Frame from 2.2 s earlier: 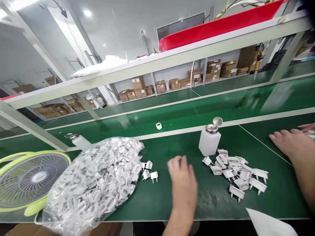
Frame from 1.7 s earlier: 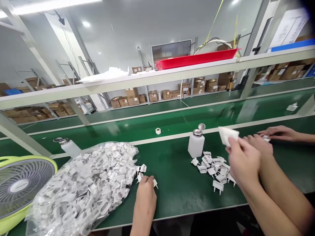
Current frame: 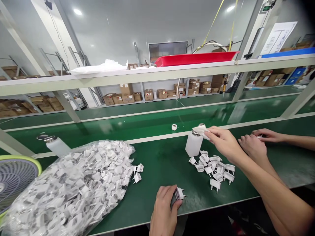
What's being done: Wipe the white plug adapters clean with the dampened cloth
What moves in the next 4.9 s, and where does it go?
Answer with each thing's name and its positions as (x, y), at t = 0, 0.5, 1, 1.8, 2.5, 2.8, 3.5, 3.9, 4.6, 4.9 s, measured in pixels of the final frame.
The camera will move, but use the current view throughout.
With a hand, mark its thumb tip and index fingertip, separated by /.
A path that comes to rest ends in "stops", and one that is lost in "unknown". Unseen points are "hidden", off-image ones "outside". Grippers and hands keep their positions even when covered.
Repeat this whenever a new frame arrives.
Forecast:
white cleaning cloth: (201, 131) (199, 172) (185, 194) (189, 201) (187, 207) (206, 199) (184, 193) (199, 192) (185, 191) (184, 190)
right hand: (204, 132)/(204, 139) (201, 173)/(207, 186) (192, 203)/(181, 196) (196, 215)/(187, 195) (197, 213)/(182, 198) (209, 201)/(205, 212) (188, 205)/(183, 202) (207, 201)/(197, 186) (190, 199)/(186, 199) (190, 200)/(186, 201)

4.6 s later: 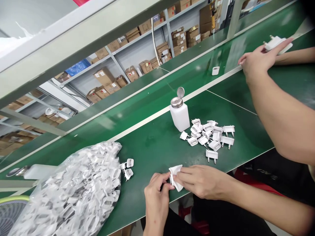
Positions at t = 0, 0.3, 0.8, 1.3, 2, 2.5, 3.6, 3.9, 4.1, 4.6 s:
white cleaning cloth: (176, 177) (176, 176) (178, 176) (178, 181) (183, 176) (178, 170) hidden hidden (191, 144) (173, 105)
white plug adapter: (171, 179) (171, 179) (171, 179) (172, 180) (173, 180) (83, 119) hidden hidden hidden hidden
white plug adapter: (130, 163) (130, 163) (130, 163) (130, 163) (130, 163) (130, 163) (130, 163) (140, 165) (148, 167) (171, 173)
left hand: (166, 184)/(173, 176) (165, 184)/(173, 175) (167, 182)/(172, 175) (167, 182)/(171, 175) (167, 182)/(171, 174) (85, 127)/(84, 111) (116, 150)/(117, 147) (137, 169)/(136, 165) (140, 163)/(138, 159) (166, 183)/(172, 170)
right hand: (182, 185)/(179, 185) (182, 187)/(179, 186) (184, 180)/(179, 180) (185, 185)/(181, 186) (189, 173)/(178, 176) (188, 160)/(181, 151) unknown

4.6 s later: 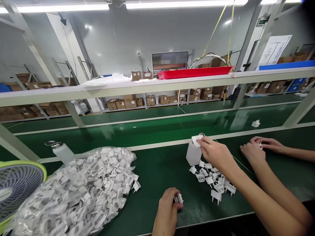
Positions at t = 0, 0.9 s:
white cleaning cloth: (197, 140) (186, 206)
left hand: (175, 205)/(183, 194) (171, 209)/(179, 201)
right hand: (202, 145)/(196, 141) (189, 217)/(177, 202)

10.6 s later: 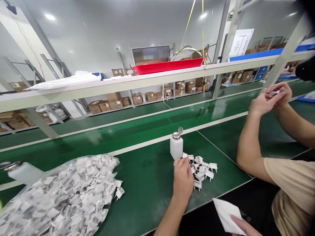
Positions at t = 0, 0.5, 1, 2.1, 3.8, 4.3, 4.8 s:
white cleaning cloth: hidden (204, 179) (193, 142) (160, 202) hidden hidden hidden
white plug adapter: (120, 192) (120, 192) hidden (153, 201) (153, 202) (159, 207) (164, 207)
left hand: (188, 165)/(192, 158) (192, 183)/(188, 165) (123, 209)/(134, 192) (149, 209)/(157, 197) (157, 204)/(163, 198) (164, 212)/(170, 216) (169, 210)/(167, 199)

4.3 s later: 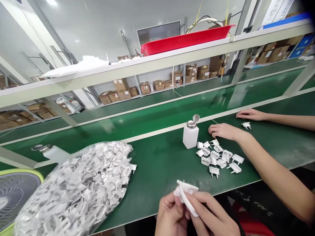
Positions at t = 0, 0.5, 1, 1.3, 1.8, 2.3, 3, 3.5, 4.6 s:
white cleaning cloth: hidden hidden (207, 195) (199, 193) (205, 184) (210, 176) (188, 178) (173, 182) (175, 186)
white plug adapter: (178, 193) (184, 193) (178, 183) (183, 189) (203, 148) hidden hidden hidden hidden
white plug adapter: (133, 167) (133, 167) (133, 167) (133, 167) (133, 167) (147, 171) (168, 177) stops
left hand: (183, 197)/(188, 201) (187, 195)/(183, 184) (180, 185)/(183, 183) (186, 193)/(183, 181) (212, 162)/(212, 148) (132, 172)/(141, 169) (165, 184)/(166, 173) (162, 181)/(170, 174) (174, 180)/(174, 177)

